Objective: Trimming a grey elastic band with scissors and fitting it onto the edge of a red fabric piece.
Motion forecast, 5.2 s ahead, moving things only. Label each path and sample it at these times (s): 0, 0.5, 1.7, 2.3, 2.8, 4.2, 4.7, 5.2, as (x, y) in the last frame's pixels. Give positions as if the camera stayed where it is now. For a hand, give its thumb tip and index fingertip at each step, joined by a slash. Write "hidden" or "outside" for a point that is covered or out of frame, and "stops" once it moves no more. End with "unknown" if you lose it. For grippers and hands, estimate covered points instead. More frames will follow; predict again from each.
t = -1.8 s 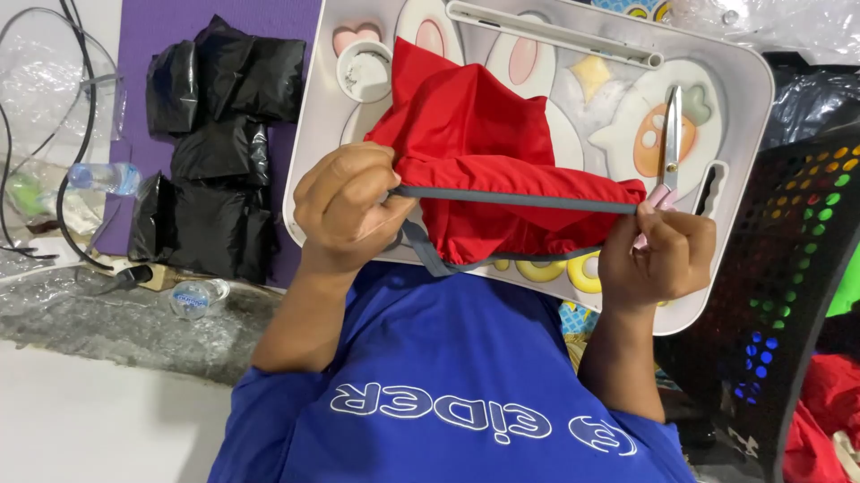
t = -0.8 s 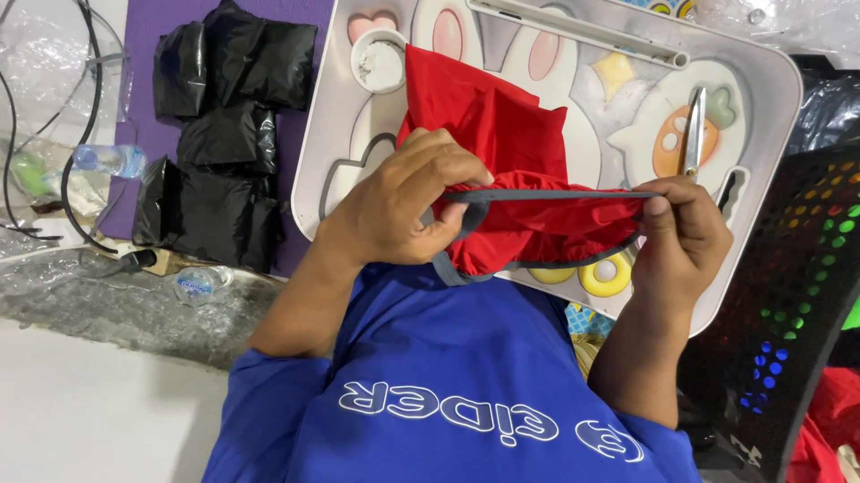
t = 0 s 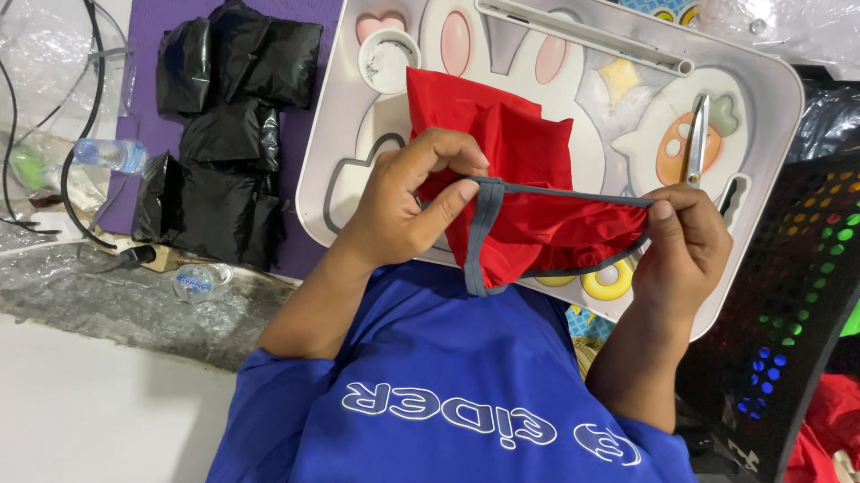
red fabric piece with grey elastic trim: (517, 188) (521, 185) (537, 196) (526, 186) stops
pink-handled scissors: (693, 177) (693, 177) (696, 187) (694, 220) (585, 238) (588, 232) (609, 227) (638, 215)
left hand: (471, 192)/(479, 167) (497, 190)/(490, 190) (512, 186)/(491, 173) (508, 189)/(494, 200) (498, 168)/(504, 196) (511, 187)/(484, 181) (511, 182)/(487, 160) (495, 174)/(507, 154)
right hand: (660, 204)/(652, 201) (621, 223)/(641, 214) (664, 246)/(688, 245) (651, 307)/(666, 251) (588, 295)/(616, 257) (599, 282)/(615, 253) (606, 276)/(630, 256) (627, 280)/(666, 242)

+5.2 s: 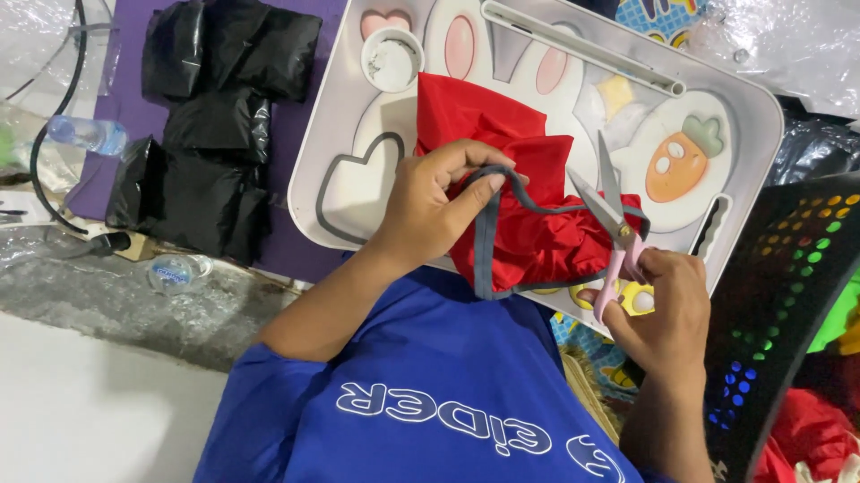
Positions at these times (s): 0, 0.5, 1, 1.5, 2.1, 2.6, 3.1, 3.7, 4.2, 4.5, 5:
pink-handled scissors: (622, 233) (581, 234) (566, 230) (560, 232) (558, 234) (565, 239) (558, 231) (561, 229) (560, 240) (558, 233) (557, 232)
left hand: (496, 186)/(510, 167) (499, 185)/(508, 171) (493, 182)/(500, 174) (490, 183)/(492, 180) (494, 180)/(497, 177) (495, 188)/(497, 165) (487, 183)/(492, 184) (490, 178)/(492, 175) (492, 182)/(498, 164) (486, 181)/(491, 165) (486, 180)/(486, 169)
right hand: (607, 295)/(645, 260) (605, 289)/(608, 265) (587, 281)/(593, 264) (586, 289)/(581, 269) (584, 290)/(576, 274) (566, 297)/(588, 272) (584, 287)/(582, 268) (591, 286)/(583, 270) (567, 291)/(584, 275) (575, 288)/(578, 268) (581, 289)/(575, 269)

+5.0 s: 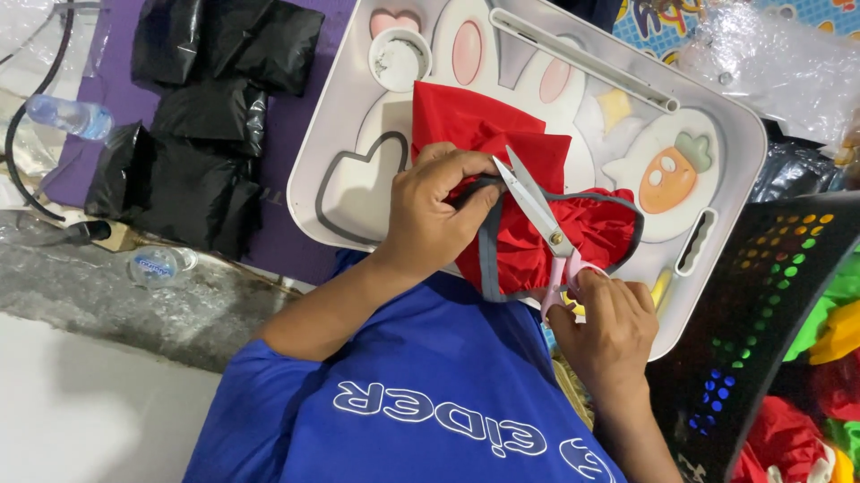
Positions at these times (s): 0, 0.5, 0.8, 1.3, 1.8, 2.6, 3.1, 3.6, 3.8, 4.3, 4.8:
pink-handled scissors: (556, 239) (606, 236) (599, 248) (559, 260) (556, 259) (598, 255) (583, 253) (565, 246) stops
left hand: (494, 184)/(497, 173) (502, 179)/(504, 177) (496, 184)/(486, 188) (483, 185)/(482, 195) (489, 178)/(478, 200) (497, 187)/(479, 188) (501, 183)/(499, 166) (492, 185)/(497, 165) (495, 184)/(497, 166) (494, 185)/(497, 172) (494, 188)/(496, 179)
right hand: (577, 296)/(574, 276) (560, 297)/(595, 279) (563, 308)/(606, 285) (566, 315)/(579, 292) (561, 317)/(574, 293) (553, 308)/(599, 285) (556, 305)/(593, 288) (565, 292)/(585, 287) (556, 290)/(586, 285) (565, 297)/(578, 283) (556, 294)/(581, 280)

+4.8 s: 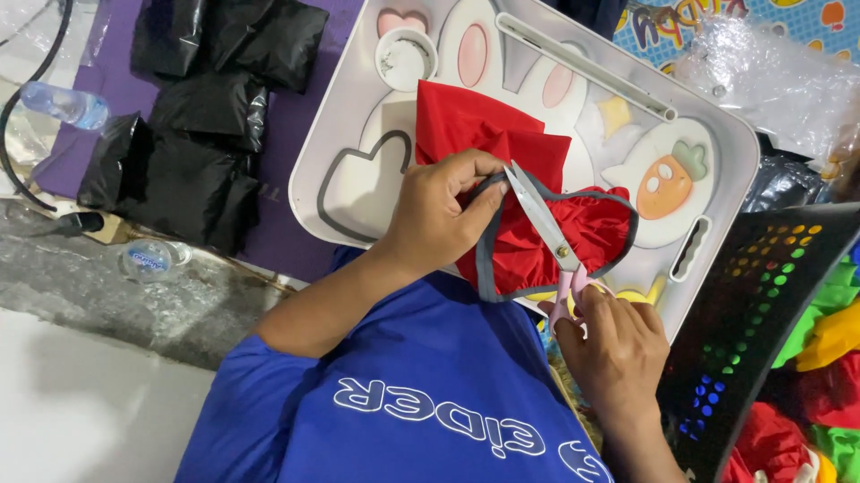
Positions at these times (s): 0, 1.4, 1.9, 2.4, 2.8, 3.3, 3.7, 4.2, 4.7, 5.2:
red fabric piece with grey elastic trim: (515, 196) (517, 197) (516, 196) (513, 196) (512, 196) (506, 200) (549, 199) (571, 188) (570, 182) (584, 149)
pink-handled scissors: (563, 252) (562, 257) (562, 253) (557, 249) (556, 249) (671, 226) (660, 231) (650, 234) hidden hidden
left hand: (500, 190)/(503, 182) (498, 195)/(514, 176) (500, 195)/(512, 179) (500, 199)/(503, 184) (500, 200)/(504, 183) (516, 195)/(524, 180) (567, 144)/(595, 124) (594, 133)/(634, 117) (591, 126)/(670, 92) (564, 84)/(608, 67)
right hand: (556, 298)/(581, 284) (561, 310)/(585, 291) (563, 311)/(584, 286) (561, 309)/(574, 288) (560, 308)/(575, 289) (655, 288)/(680, 281) (655, 281)/(664, 289) (649, 290)/(668, 276) (653, 137)/(671, 142) (665, 127)/(680, 148)

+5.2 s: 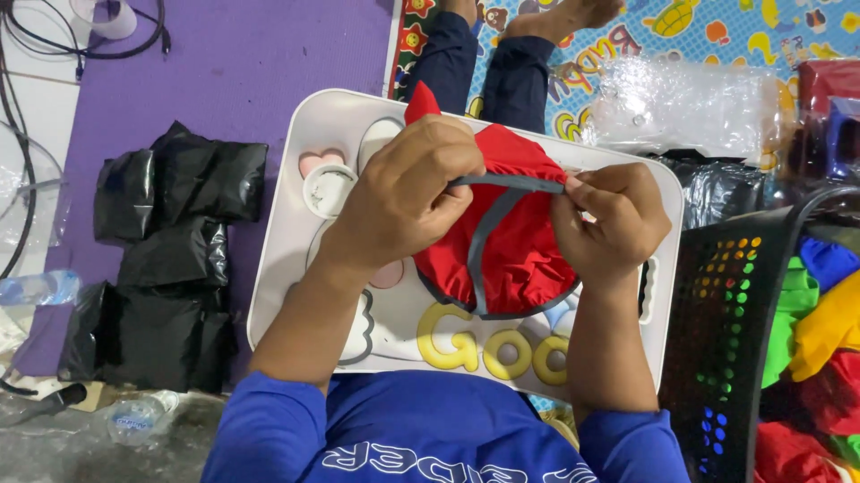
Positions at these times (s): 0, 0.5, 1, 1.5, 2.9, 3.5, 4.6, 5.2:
red fabric piece with grey elastic trim: (494, 217) (496, 222) (492, 222) (495, 223) (505, 223) (500, 229) stops
left hand: (457, 176)/(473, 166) (492, 205)/(530, 175) (520, 195)/(531, 190) (525, 195)/(533, 193) (489, 168)/(474, 206) (520, 196)/(529, 193) (509, 196)/(523, 202) (518, 213)/(524, 208)
right hand: (565, 177)/(578, 195) (553, 191)/(560, 179) (550, 186)/(547, 186) (530, 205)/(540, 193) (568, 187)/(566, 207) (549, 192)/(541, 196) (540, 199)/(532, 196) (544, 204)/(539, 208)

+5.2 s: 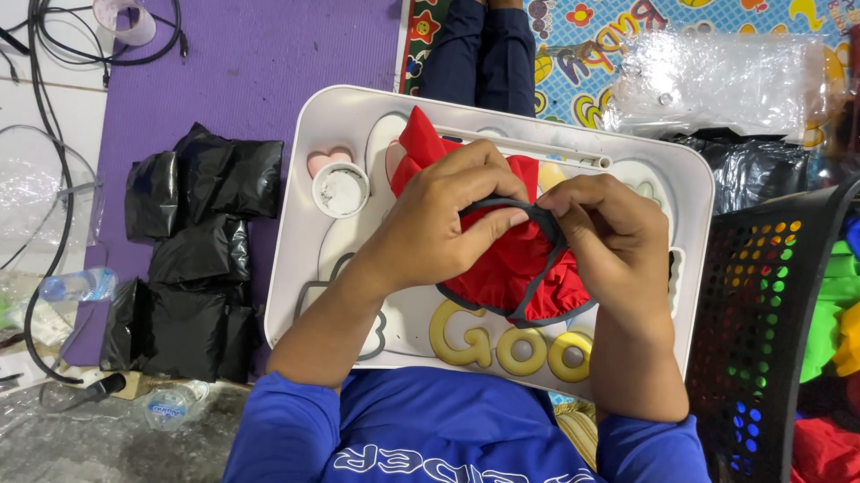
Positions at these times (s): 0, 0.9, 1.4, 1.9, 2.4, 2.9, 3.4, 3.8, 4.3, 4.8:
left hand: (521, 214)/(528, 209) (534, 218)/(535, 222) (525, 198)/(532, 197) (532, 202)/(525, 187) (535, 217)/(533, 182) (529, 219)/(533, 229) (520, 213)/(534, 225) (532, 218)/(540, 211) (533, 215)/(536, 173) (535, 223)/(534, 192)
right hand: (554, 202)/(547, 206) (546, 205)/(545, 204) (537, 215)/(552, 194) (545, 203)/(549, 196) (549, 200)/(548, 204) (546, 204)/(547, 203) (545, 202)/(548, 205) (551, 197)/(554, 197) (549, 205)/(551, 207) (549, 208)/(555, 209)

